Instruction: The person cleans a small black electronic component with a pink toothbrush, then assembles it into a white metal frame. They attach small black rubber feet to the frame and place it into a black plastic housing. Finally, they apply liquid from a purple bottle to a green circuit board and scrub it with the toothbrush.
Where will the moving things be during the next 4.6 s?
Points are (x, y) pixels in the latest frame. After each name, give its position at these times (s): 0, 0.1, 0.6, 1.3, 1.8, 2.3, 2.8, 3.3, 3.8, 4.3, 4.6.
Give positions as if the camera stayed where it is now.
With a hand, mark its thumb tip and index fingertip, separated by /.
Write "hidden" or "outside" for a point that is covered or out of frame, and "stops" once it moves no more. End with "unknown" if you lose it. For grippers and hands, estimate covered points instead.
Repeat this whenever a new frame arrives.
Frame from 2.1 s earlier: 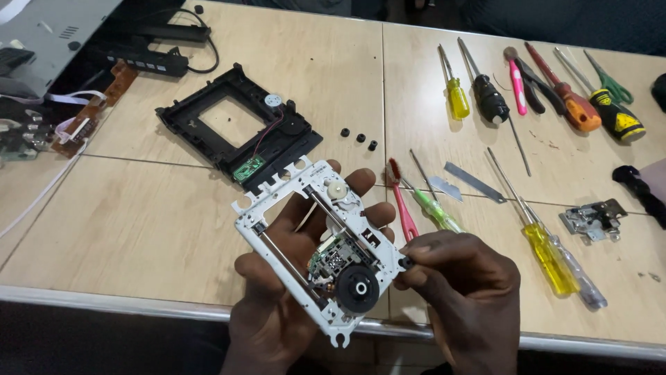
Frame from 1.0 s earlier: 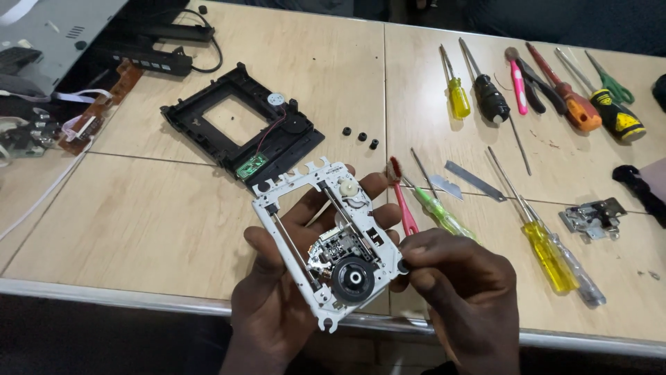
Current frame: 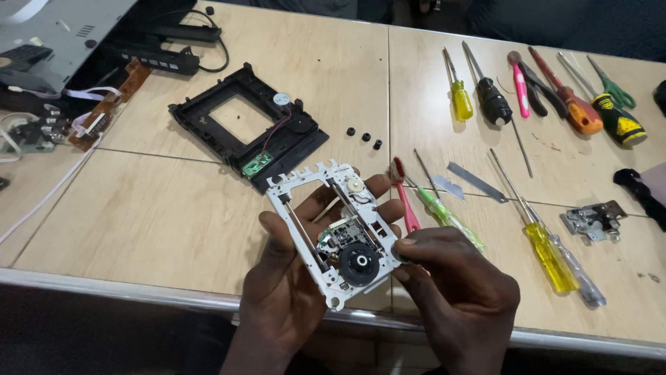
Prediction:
white metal optical drive frame: (334, 231) (336, 232) (308, 223) (278, 213) (284, 212) (273, 218) (273, 219) (284, 223) (291, 225) (296, 225) (300, 224)
small black rubber foot: (398, 252) (399, 255) (377, 239) (346, 213) (350, 211) (339, 209) (339, 208) (348, 213) (361, 218) (367, 221) (371, 226)
small black rubber foot: (378, 144) (378, 144) (378, 144) (370, 137) (394, 259) (349, 290) (353, 286) (360, 291) (356, 293) (358, 296) (331, 294)
left hand: (271, 218)/(369, 176) (266, 217)/(368, 177) (234, 214)/(327, 167) (209, 218)/(286, 157) (227, 222)/(280, 154) (228, 266)/(266, 157) (232, 272)/(271, 157) (252, 265)/(282, 159) (257, 269)/(288, 159) (261, 263)/(296, 157) (237, 244)/(306, 160)
right hand: (400, 262)/(403, 247) (396, 269)/(406, 237) (418, 239)/(429, 196) (374, 140)/(378, 130) (394, 264)/(407, 247) (355, 298)/(366, 286) (357, 296)/(372, 293) (361, 301)/(380, 297) (354, 310)/(381, 286) (368, 305)/(376, 285) (341, 320)/(371, 287)

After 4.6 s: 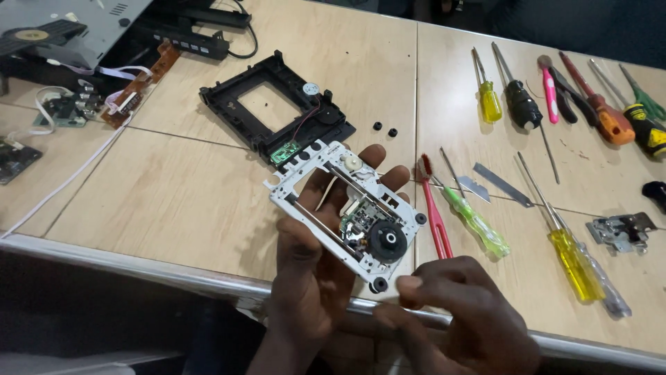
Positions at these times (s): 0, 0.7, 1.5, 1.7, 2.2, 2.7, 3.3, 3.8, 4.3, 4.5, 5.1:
white metal optical drive frame: (347, 213) (346, 220) (350, 227) (334, 217) (327, 215) (352, 221) (367, 228) (368, 229) (367, 231) (367, 232) (370, 238)
small black rubber foot: (420, 219) (419, 230) (418, 268) (389, 269) (360, 277) (381, 282) (388, 290) (387, 295) stops
small black rubber foot: (380, 284) (373, 288) (338, 310) (304, 290) (282, 271) (306, 273) (311, 274) (309, 278) (312, 277) (313, 280) (317, 284)
small black rubber foot: (392, 132) (392, 132) (392, 132) (392, 132) (392, 132) (396, 109) (362, 144) (358, 150) (356, 154) (357, 156) (359, 163)
left hand: (292, 227)/(350, 150) (292, 224)/(357, 154) (281, 212)/(378, 163) (272, 184)/(362, 155) (282, 166)/(356, 171) (320, 163)/(401, 175) (332, 166)/(420, 186) (333, 164)/(421, 189) (334, 168)/(422, 191) (335, 170)/(419, 196) (342, 173)/(415, 203)
right hand: (374, 312)/(409, 281) (375, 296)/(388, 281) (430, 288)/(434, 280) (506, 221)/(508, 208) (407, 131)/(405, 117) (399, 117)/(393, 105) (371, 146)/(353, 144) (369, 148)/(353, 150) (366, 153)/(350, 154) (364, 156)/(351, 156) (363, 167)/(361, 162)

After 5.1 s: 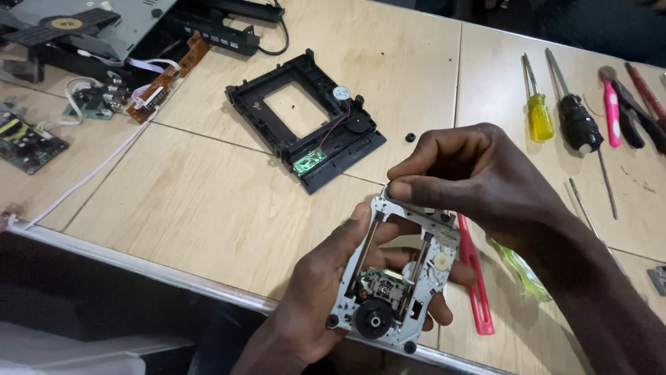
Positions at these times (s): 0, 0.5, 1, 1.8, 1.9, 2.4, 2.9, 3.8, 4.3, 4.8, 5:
small black rubber foot: (389, 191) (391, 186) (399, 190) (401, 191) (401, 191) (402, 191) (398, 188) (415, 192) (418, 193) (417, 194) (405, 191)
small black rubber foot: (410, 138) (410, 138) (410, 138) (410, 138) (410, 138) (410, 138) (410, 138) (411, 138) (411, 139) (448, 130) (449, 143)
left hand: (369, 200)/(448, 239) (366, 197)/(452, 236) (370, 195)/(450, 237) (368, 197)/(448, 243) (367, 196)/(446, 237) (371, 195)/(447, 236) (365, 198)/(447, 233) (365, 202)/(450, 232) (366, 200)/(453, 215) (360, 206)/(456, 223) (354, 204)/(445, 214)
right hand: (393, 195)/(391, 188) (400, 184)/(384, 179) (406, 188)/(380, 184) (400, 187)/(386, 184) (402, 185)/(382, 182) (399, 190)/(389, 195) (397, 192)/(390, 191) (431, 150)/(408, 151) (422, 144)/(418, 125) (452, 130)/(432, 126) (464, 147)/(435, 140)

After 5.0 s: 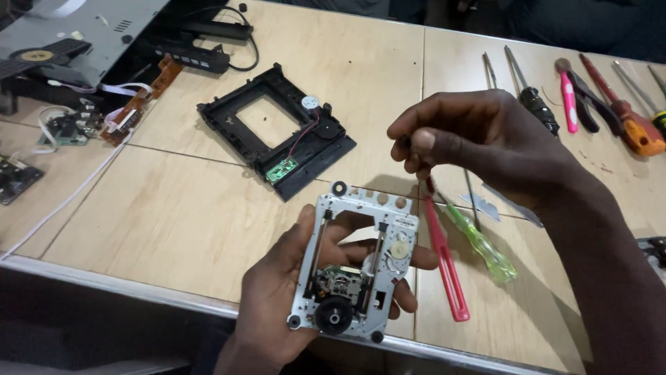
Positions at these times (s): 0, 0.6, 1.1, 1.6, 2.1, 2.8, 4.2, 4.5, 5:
small black rubber foot: (377, 336) (376, 335) (376, 337) (376, 337) (369, 342) (372, 334) (374, 324) stops
small black rubber foot: (405, 143) (402, 188) (402, 197) (402, 198) (403, 205) (398, 196) (391, 193) (386, 193) (393, 195)
left hand: (313, 206)/(404, 209) (306, 207)/(396, 207) (311, 204)/(399, 211) (310, 205)/(395, 206) (314, 202)/(396, 220) (307, 204)/(383, 212) (305, 204)/(384, 210) (306, 203)/(381, 212) (305, 203)/(384, 207)
right hand: (415, 145)/(391, 140) (414, 189)/(397, 184) (412, 199)/(399, 197) (414, 199)/(392, 197) (413, 208)/(395, 202) (414, 202)/(393, 192) (396, 195)/(391, 194) (389, 198)/(384, 195) (401, 191)/(388, 199)

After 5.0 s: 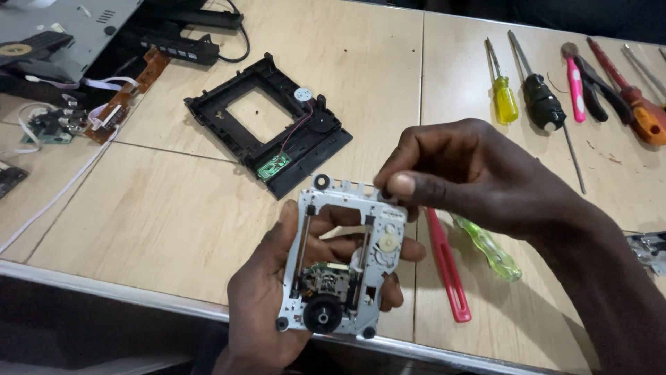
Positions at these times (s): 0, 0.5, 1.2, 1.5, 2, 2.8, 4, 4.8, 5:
white metal optical drive frame: (342, 258) (340, 256) (348, 259) (350, 261) (348, 259) (354, 268) (312, 245) (301, 159) (291, 113)
small black rubber foot: (282, 324) (279, 323) (287, 327) (288, 329) (287, 327) (290, 333) (330, 327) (342, 242) (332, 194)
small black rubber foot: (322, 182) (315, 180) (327, 185) (328, 186) (324, 183) (339, 192) hidden (241, 76) (227, 32)
small black rubber foot: (386, 194) (382, 191) (387, 199) (388, 198) (382, 195) (404, 207) hidden hidden hidden
left hand: (292, 203)/(378, 206) (287, 203)/(370, 208) (296, 208)/(381, 211) (297, 211)/(386, 217) (295, 206)/(380, 214) (306, 211)/(395, 229) (263, 255)/(312, 183) (23, 95)/(185, 66) (178, 37)/(185, 63)
right hand: (395, 190)/(382, 198) (394, 189)/(377, 189) (393, 206)/(383, 201) (394, 202)/(385, 213) (382, 198)/(380, 210) (400, 163)/(376, 167) (333, 306)/(344, 209) (282, 221)/(328, 120) (266, 162)/(317, 82)

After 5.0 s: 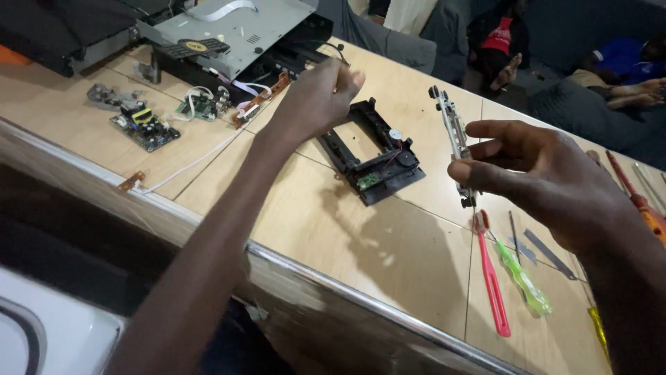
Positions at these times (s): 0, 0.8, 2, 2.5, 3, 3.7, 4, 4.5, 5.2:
white metal optical drive frame: (455, 146) (435, 126) (372, 139) (371, 145) (373, 155) stops
small black rubber foot: (467, 202) (458, 180) hidden hidden hidden (395, 186) (395, 187) stops
small black rubber foot: (434, 92) (401, 104) (338, 127) (337, 137) (337, 142) (337, 140) (338, 141) hidden hidden
small black rubber foot: hidden (412, 85) (353, 109) hidden hidden hidden hidden hidden hidden
black plastic housing: (364, 149) (378, 168) (382, 180) (383, 184) (384, 181) (384, 174) stops
left hand: (361, 79)/(348, 94) (352, 81)/(336, 109) (359, 80)/(351, 114) (363, 108)/(355, 119) (365, 113)/(355, 120) stops
right hand: (450, 170)/(463, 132) (435, 162)/(447, 102) (373, 171)/(386, 121) (373, 177)/(384, 125) (399, 167)/(411, 119) (411, 219)/(434, 139) stops

